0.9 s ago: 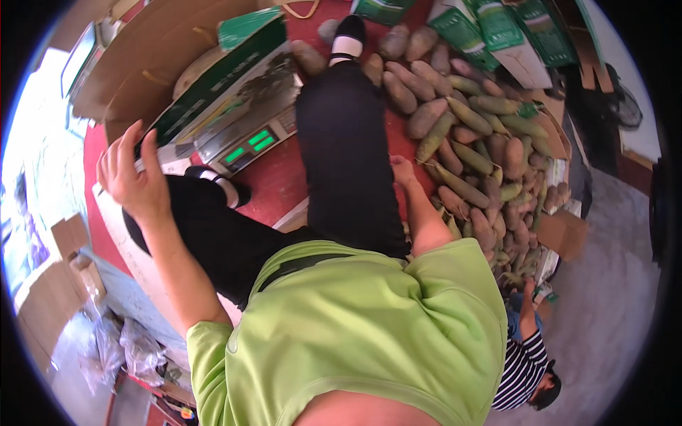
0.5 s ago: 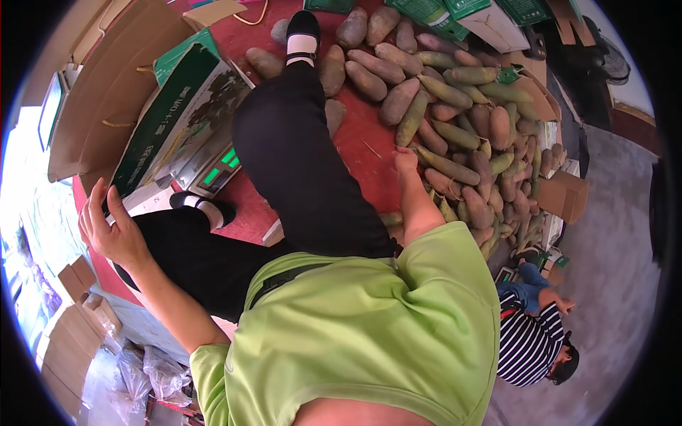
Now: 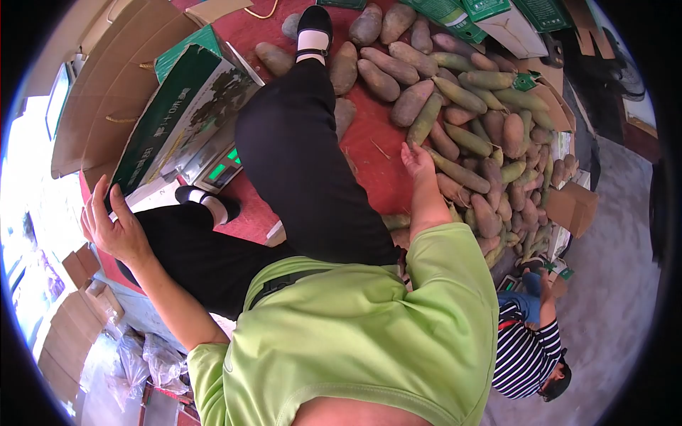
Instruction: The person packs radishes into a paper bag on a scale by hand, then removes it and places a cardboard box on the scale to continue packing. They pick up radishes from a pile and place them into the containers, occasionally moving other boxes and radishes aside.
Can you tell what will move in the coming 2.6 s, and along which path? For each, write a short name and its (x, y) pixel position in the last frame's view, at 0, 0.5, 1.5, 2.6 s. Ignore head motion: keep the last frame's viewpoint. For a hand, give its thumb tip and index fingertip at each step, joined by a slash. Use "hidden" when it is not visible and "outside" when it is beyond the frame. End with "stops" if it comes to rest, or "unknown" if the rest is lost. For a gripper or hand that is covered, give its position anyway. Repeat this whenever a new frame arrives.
long green radish: (460, 174) (462, 175) (469, 182) (51, 169)
left hand: (112, 184)/(105, 177) (113, 183)/(106, 176) (115, 184)/(104, 180) (108, 199)/(97, 201)
right hand: (413, 143)/(410, 144) (424, 159)/(429, 152) (436, 153)/(440, 152) unknown

